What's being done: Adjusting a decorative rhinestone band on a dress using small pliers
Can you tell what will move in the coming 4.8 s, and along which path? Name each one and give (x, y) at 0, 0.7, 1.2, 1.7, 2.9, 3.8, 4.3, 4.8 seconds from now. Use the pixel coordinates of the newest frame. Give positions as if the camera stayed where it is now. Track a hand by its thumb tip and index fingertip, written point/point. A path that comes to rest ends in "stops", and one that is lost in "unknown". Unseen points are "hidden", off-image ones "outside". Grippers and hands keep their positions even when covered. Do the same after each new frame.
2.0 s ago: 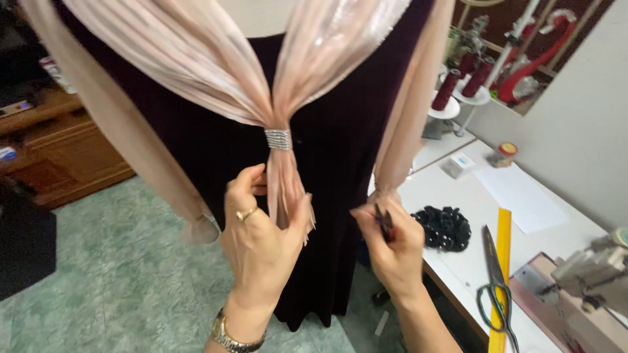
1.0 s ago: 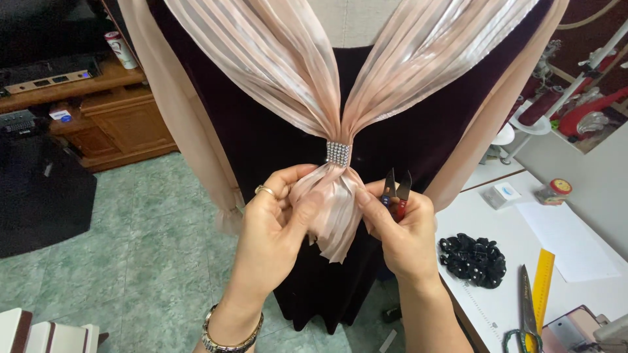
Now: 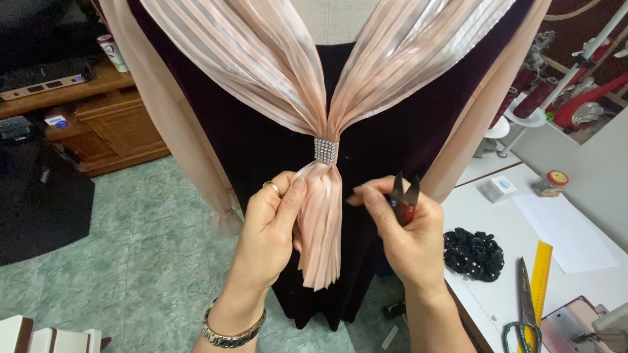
small red and blue thread snips: (404, 199) (423, 195) (418, 199) (402, 205) (370, 197) (354, 183) stops
pleated pink satin sash tail: (320, 222) (328, 218) (332, 224) (333, 214) (321, 226) stops
left hand: (302, 181)/(308, 207) (296, 176)/(309, 189) (342, 207)/(333, 202) (333, 196)/(337, 178) (328, 182)/(332, 180) stops
right hand: (367, 190)/(358, 195) (383, 184)/(381, 177) (378, 188)/(375, 181) (368, 190)/(362, 187) (387, 188)/(350, 194) (364, 183)/(353, 202) stops

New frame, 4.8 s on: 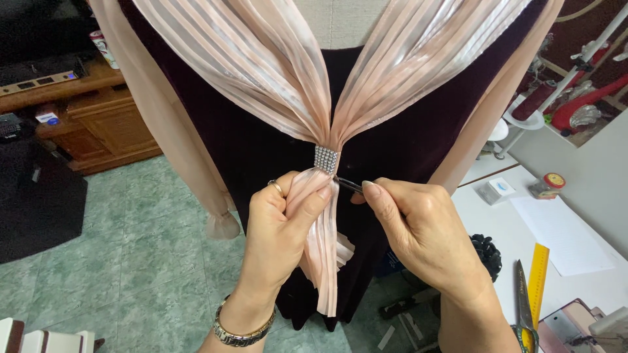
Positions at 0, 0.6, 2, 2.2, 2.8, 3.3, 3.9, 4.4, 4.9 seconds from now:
small red and blue thread snips: (355, 187) (354, 187) (356, 189) (357, 189) (355, 190) (353, 190) (346, 191) (356, 207) (356, 210)
left hand: (328, 188)/(333, 186) (329, 188)/(328, 199) (325, 184)/(330, 179) (325, 184)/(332, 179) (326, 183)/(334, 188) (327, 185)/(333, 193) (327, 187)/(330, 200) (326, 195)/(332, 199) (326, 196)/(335, 195)
right hand: (366, 189)/(354, 206) (366, 189)/(359, 207) (370, 184)/(352, 209) (369, 183)/(356, 210) (369, 188)/(353, 204) (366, 187)/(352, 208) (357, 190)/(347, 209) (371, 200)/(358, 231) (369, 205)/(360, 236)

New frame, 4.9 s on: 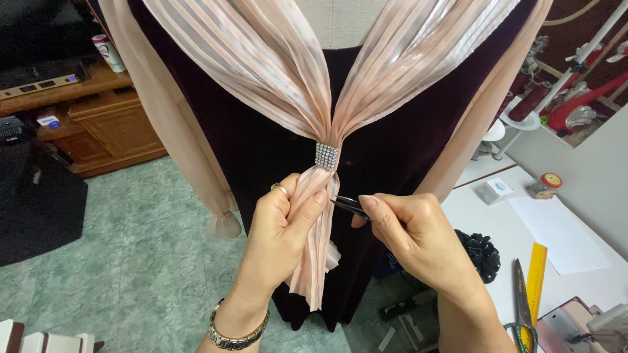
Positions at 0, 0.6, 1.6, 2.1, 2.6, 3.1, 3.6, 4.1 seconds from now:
small red and blue thread snips: (353, 206) (352, 206) (350, 203) (393, 193) (384, 214) (424, 211) (405, 217) (388, 224)
left hand: (324, 192)/(332, 191) (324, 194)/(332, 194) (324, 194)/(325, 198) (326, 193)/(322, 204) (327, 195)/(320, 209) (327, 197)/(312, 218) (329, 203)/(327, 210) (328, 208)/(323, 219)
right hand: (365, 200)/(357, 231) (364, 198)/(354, 231) (359, 189)/(342, 223) (375, 200)/(364, 205) (356, 210)/(364, 219) (394, 203)/(406, 223) (373, 211)/(376, 222) (354, 216)/(360, 230)

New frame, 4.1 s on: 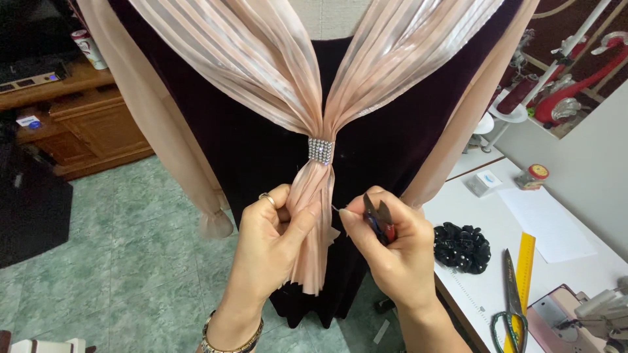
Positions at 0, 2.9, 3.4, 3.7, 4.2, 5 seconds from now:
small red and blue thread snips: (380, 220) outside (422, 254) (367, 204) (391, 192) (375, 205)
pleated pink satin sash tail: (315, 229) (206, 218) (280, 238) (304, 235) (320, 230) (327, 234)
right hand: (346, 212)/(352, 226) outside (397, 238)/(406, 257) (332, 195)/(328, 194) (346, 190)/(339, 194) (339, 193)/(341, 199)

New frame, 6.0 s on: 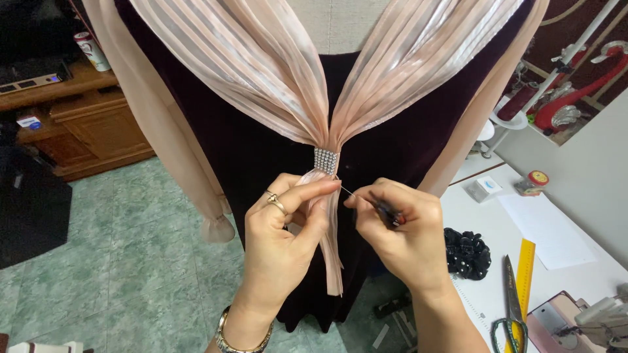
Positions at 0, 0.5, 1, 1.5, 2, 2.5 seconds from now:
small red and blue thread snips: (386, 213) (402, 210) (389, 214) (375, 193) (356, 194) (398, 217)
pleated pink satin sash tail: (329, 233) (329, 227) (324, 231) (317, 234) (316, 237) (317, 228)
left hand: (325, 198)/(339, 184) (338, 189)/(343, 181) (335, 189)/(338, 182) (316, 175)/(319, 179) (317, 179)/(320, 180) (330, 182)/(329, 179)
right hand: (360, 201)/(352, 212) (364, 196)/(358, 195) (352, 195)/(350, 199) (377, 203)/(372, 185) (347, 198)/(356, 181) (354, 198)/(358, 180)

